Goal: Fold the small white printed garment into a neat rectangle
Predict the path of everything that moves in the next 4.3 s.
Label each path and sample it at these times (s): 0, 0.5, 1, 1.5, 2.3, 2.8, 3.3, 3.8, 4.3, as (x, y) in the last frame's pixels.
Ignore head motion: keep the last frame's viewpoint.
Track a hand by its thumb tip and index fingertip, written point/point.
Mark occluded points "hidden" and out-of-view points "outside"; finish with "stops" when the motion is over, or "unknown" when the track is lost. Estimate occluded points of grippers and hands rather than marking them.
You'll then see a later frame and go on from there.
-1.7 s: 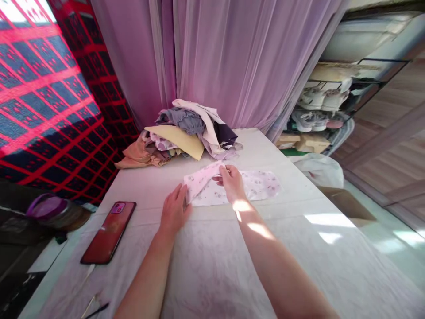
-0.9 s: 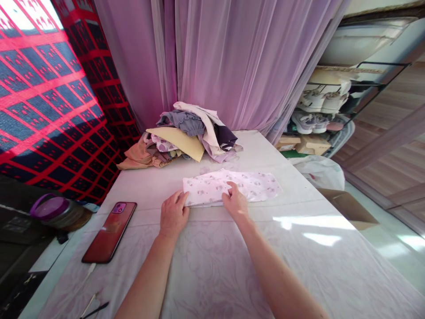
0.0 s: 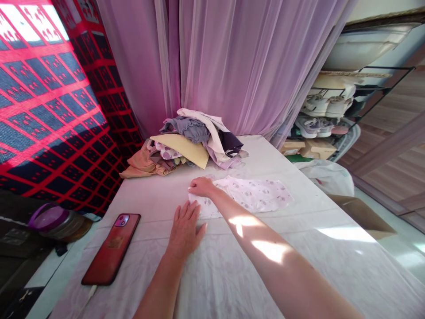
left hand: (202, 224)/(202, 207) (197, 215)/(199, 211) (182, 213)/(188, 206) (182, 213)/(191, 206) (193, 216)/(193, 206) (188, 218)/(192, 216) (188, 219)/(194, 217) (190, 221)/(196, 218) (194, 212)/(195, 211)
right hand: (189, 189)/(190, 190) (195, 187)/(192, 183) (205, 202)/(203, 192) (196, 216)/(194, 216) (198, 211)/(195, 213) (189, 190)/(189, 190) (187, 190)/(187, 187) (184, 187)/(184, 187) (208, 203)/(207, 191)

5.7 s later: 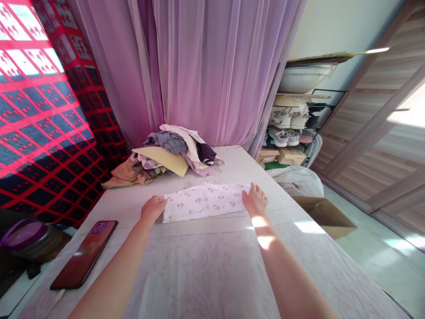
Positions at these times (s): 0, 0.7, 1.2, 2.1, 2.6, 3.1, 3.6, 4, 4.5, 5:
small white printed garment: (207, 200) (187, 200) (184, 201) (184, 201) (182, 201) (180, 201) (182, 199) (184, 200) stops
left hand: (166, 202)/(164, 202) (146, 201)/(139, 193) (205, 216)/(208, 211) (208, 216)/(212, 207) (208, 217)/(213, 209) (209, 218)/(214, 209) (209, 217)/(214, 210) (202, 213)/(208, 212) (184, 189)/(190, 187) (183, 184)/(183, 185)
right hand: (244, 192)/(250, 184) (226, 192)/(228, 186) (228, 198)/(226, 197) (231, 194)/(229, 189) (210, 182)/(209, 180) (208, 181)/(208, 180) (212, 193)/(208, 190) (205, 199)/(202, 192) (206, 200)/(205, 191) (202, 210)/(198, 210)

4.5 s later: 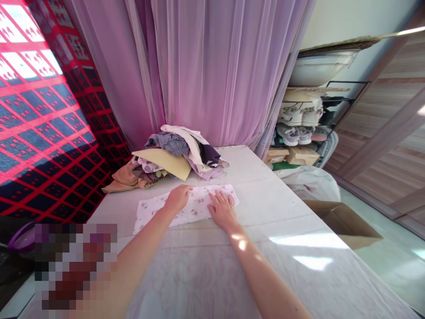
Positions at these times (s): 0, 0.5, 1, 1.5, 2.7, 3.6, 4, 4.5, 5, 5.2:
left hand: (186, 193)/(193, 191) (185, 187)/(186, 188) (199, 199)/(201, 194) (206, 208)/(202, 195) (182, 183)/(181, 186) (202, 217)/(206, 216) (204, 221)/(208, 215) stops
right hand: (210, 205)/(209, 195) (205, 217)/(201, 216) (210, 211)/(204, 206) (216, 203)/(217, 194) (217, 203)/(217, 195) (230, 200)/(234, 197) (231, 197)/(235, 188) (218, 217)/(210, 216) (221, 208)/(220, 211) (213, 212)/(219, 210)

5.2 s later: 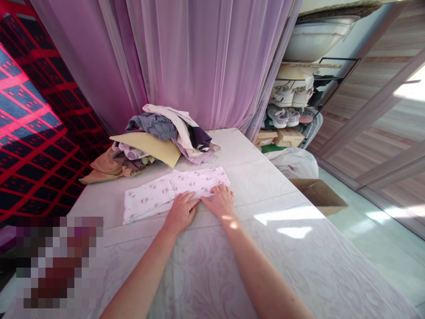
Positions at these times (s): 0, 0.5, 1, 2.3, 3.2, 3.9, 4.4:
left hand: (195, 206)/(200, 200) (196, 205)/(200, 201) (196, 206)/(202, 200) (195, 207)/(201, 202) (182, 220)/(181, 208) stops
right hand: (204, 196)/(210, 194) (218, 193)/(214, 191) (216, 194)/(215, 194) (222, 193)/(218, 192) (220, 194)/(215, 193) stops

